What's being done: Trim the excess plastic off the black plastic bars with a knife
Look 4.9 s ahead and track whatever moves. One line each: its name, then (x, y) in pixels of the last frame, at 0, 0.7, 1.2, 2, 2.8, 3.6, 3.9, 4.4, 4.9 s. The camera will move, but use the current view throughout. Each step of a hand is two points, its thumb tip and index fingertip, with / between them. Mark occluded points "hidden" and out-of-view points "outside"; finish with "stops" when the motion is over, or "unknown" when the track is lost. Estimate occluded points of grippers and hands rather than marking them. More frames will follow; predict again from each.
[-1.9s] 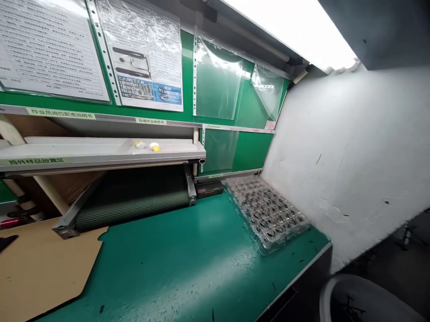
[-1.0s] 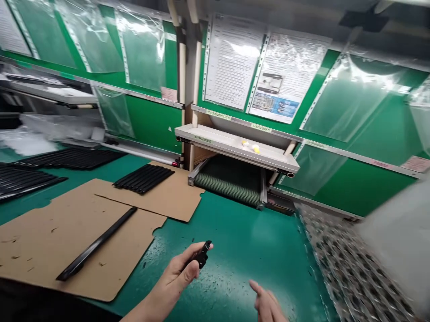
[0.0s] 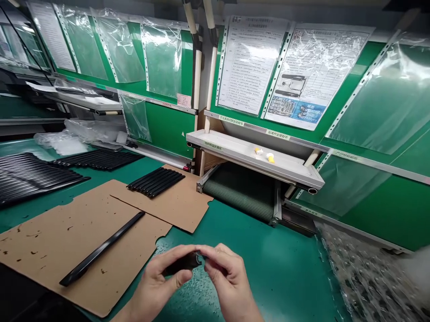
long black plastic bar: (177, 264) (162, 242) (189, 251) (184, 231) (180, 230) (172, 228) (173, 231) (172, 230) (170, 226)
pink-handled trimming knife: (214, 266) (215, 261) (215, 263) (203, 288) (204, 271) (203, 267) (199, 266) (205, 270) (208, 270)
left hand: (190, 269)/(197, 251) (182, 249)/(190, 240) (198, 255)/(206, 241) (193, 215)/(193, 220) (193, 218)/(188, 207) (174, 214)/(182, 206) (174, 215)/(186, 205) (171, 216)/(182, 205) (169, 213)/(178, 204)
right hand: (206, 258)/(196, 246) (204, 254)/(196, 240) (203, 257)/(202, 251) (184, 276)/(179, 274) (160, 300)/(197, 286) (165, 296)/(199, 280) outside/(195, 277) (165, 295)/(202, 284) (167, 294)/(201, 285)

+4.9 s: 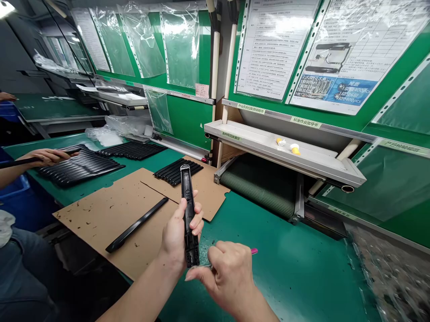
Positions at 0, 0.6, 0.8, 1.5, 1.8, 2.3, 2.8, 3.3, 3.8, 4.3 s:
long black plastic bar: (189, 213) (176, 205) (181, 208) (193, 217) (201, 230) (184, 211) (184, 208) (201, 223) (196, 219) (196, 225)
pink-handled trimming knife: (225, 259) (229, 257) (225, 259) (223, 256) (232, 237) (219, 270) (223, 263) (229, 267) (219, 257) (215, 263)
left hand: (188, 200)/(197, 193) (175, 194)/(185, 186) (180, 195)/(191, 191) (197, 203)/(201, 222) (205, 209)/(205, 232) (184, 198)/(190, 217) (182, 196)/(200, 192) (199, 208)/(216, 209) (201, 203)/(208, 205) (205, 204)/(208, 212)
right hand: (186, 277)/(218, 273) (209, 255)/(209, 245) (210, 260)/(211, 247) (207, 258)/(211, 258) (221, 238)/(222, 242) (194, 267)/(210, 289) (207, 253)/(219, 272) (206, 266)/(221, 282) (219, 252)/(209, 270) (203, 267)/(202, 259)

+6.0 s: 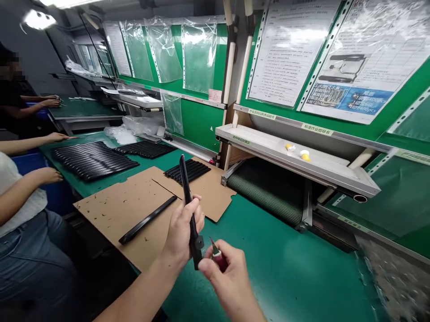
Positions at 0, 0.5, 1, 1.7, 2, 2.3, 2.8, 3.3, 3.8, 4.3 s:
long black plastic bar: (189, 209) (192, 215) (206, 225) (208, 220) (211, 222) (221, 223) (222, 240) (195, 223) (199, 232) (207, 234)
pink-handled trimming knife: (218, 256) (218, 249) (230, 256) (231, 250) (238, 242) (259, 208) (270, 213) (242, 238) (248, 238) (245, 230)
left hand: (198, 197)/(199, 200) (194, 195)/(205, 207) (208, 203)/(215, 221) (211, 198)/(217, 215) (214, 203)/(214, 224) (219, 217)/(218, 239) (227, 247)/(220, 249) (213, 231)/(214, 244) (214, 232)/(204, 240) (217, 237)/(220, 232)
right hand: (199, 257)/(207, 269) (213, 251)/(209, 260) (194, 272)/(215, 263) (222, 249)/(220, 240) (226, 236)/(224, 228) (247, 199)/(246, 193) (253, 212)/(243, 210) (214, 287)/(236, 253) (219, 254)/(245, 251) (214, 229)/(230, 235)

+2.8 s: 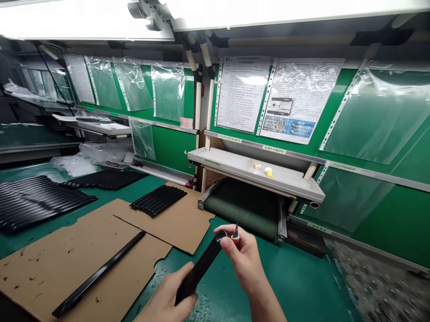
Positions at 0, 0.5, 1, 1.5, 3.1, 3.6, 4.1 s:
long black plastic bar: (193, 277) (162, 263) (166, 274) (177, 275) hidden hidden (82, 233)
pink-handled trimming knife: (236, 237) (209, 271) (217, 268) (215, 260) hidden hidden hidden
left hand: (199, 284)/(190, 290) (184, 269)/(184, 285) (185, 269)/(172, 282) (188, 275)/(192, 269) unknown
right hand: (218, 239)/(212, 238) outside/(205, 290) (182, 296)/(215, 285) (180, 266)/(201, 269) unknown

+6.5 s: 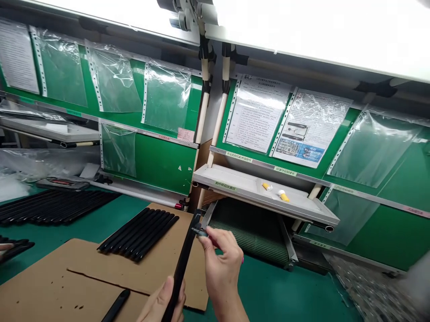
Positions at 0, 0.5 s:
pink-handled trimming knife: (216, 242) (209, 265)
right hand: (207, 238)/(206, 231) (210, 258)/(200, 272)

